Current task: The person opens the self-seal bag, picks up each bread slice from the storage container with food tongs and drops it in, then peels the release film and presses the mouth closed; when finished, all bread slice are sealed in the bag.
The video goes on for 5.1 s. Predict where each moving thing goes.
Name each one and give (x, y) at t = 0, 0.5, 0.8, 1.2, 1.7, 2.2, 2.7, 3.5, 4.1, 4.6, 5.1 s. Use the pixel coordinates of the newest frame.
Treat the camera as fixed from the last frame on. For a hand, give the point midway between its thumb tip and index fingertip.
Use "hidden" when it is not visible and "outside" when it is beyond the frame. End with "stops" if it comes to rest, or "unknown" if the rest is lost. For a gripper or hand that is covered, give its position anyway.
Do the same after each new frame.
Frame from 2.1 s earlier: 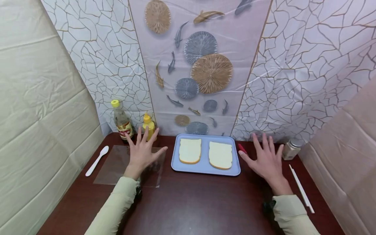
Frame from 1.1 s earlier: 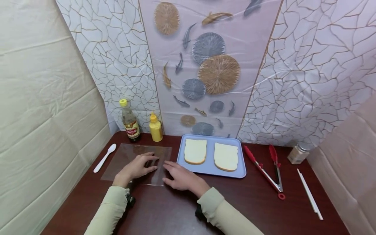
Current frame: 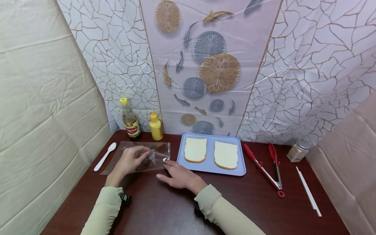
red-tipped metal tongs: (269, 170) (269, 170) (269, 170) (269, 170) (268, 171) (270, 175) (268, 177) (234, 188) (235, 175) (238, 173) (241, 172)
white bread slice: (226, 155) (226, 155) (226, 155) (226, 155) (226, 155) (226, 155) (226, 155) (226, 155) (222, 152) (224, 151) (224, 147)
left hand: (154, 151) (157, 152) (159, 152) stops
right hand: (165, 169) (174, 162) (212, 153) (261, 155) (275, 164) (275, 167) (272, 167) (243, 177) (244, 166) (246, 165) (247, 162)

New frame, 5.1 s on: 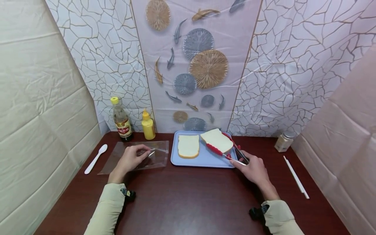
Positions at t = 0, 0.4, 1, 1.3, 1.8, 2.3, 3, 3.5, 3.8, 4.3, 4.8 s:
red-tipped metal tongs: (234, 155) (220, 153) (197, 158) (196, 158) (193, 160) (188, 161) (176, 159) (174, 160) (170, 159) (166, 157) (166, 158)
white bread slice: (216, 142) (200, 143) (175, 153) (174, 152) (170, 154) (165, 156) (156, 156) (154, 156) (151, 156) stops
right hand: (239, 154) (225, 154) (201, 158) (200, 158) (198, 160) (193, 160) (184, 159) (182, 159) (177, 158) (173, 157) (172, 158)

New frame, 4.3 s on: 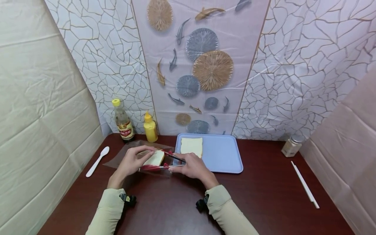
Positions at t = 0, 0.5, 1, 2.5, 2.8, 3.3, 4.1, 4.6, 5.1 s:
red-tipped metal tongs: (168, 161) (168, 162) (182, 163) (226, 163) (220, 162) (218, 159) (214, 160) (207, 162) (203, 165)
white bread slice: (192, 148) (192, 148) (192, 148) (199, 148) (198, 148) (199, 148) (192, 151) (183, 153) (179, 158)
right hand: (175, 160) (174, 162) (188, 162) (232, 164) (225, 162) (224, 159) (220, 161) (214, 162) (210, 166)

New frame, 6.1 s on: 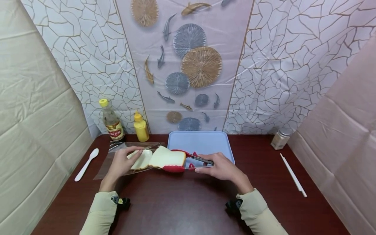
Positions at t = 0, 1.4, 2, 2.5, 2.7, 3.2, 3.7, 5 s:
red-tipped metal tongs: (192, 163) (162, 160) (157, 160) (158, 161) (163, 161) (190, 162) (229, 156) (258, 157)
white bread slice: (167, 158) (143, 155) (139, 156) (140, 156) (140, 156) (135, 157) stops
right hand: (199, 161) (168, 159) (163, 159) (165, 160) (169, 160) (197, 161) (234, 159) (264, 165)

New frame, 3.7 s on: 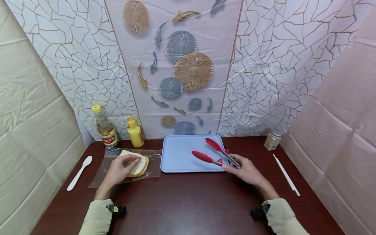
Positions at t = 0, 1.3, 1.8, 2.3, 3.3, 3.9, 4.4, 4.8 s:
red-tipped metal tongs: (223, 159) (252, 158) (251, 160) stops
left hand: (145, 159) (144, 160) (143, 160) (150, 151) (157, 146) (160, 149) stops
right hand: (228, 160) (257, 166) (257, 161) (220, 147) (163, 153) (160, 150) stops

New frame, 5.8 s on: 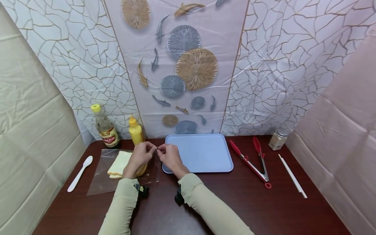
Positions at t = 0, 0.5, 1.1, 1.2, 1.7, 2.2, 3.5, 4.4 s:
thin clear release film strip: hidden hidden (158, 165) (158, 165) (161, 163) (171, 174) (198, 186) (194, 187)
left hand: (160, 148) (160, 149) (158, 146) (158, 146) (157, 145) (157, 147) (153, 142) (152, 147)
right hand: (162, 149) (162, 150) (164, 154) (164, 155) (174, 161) (191, 175) (225, 177) (192, 177)

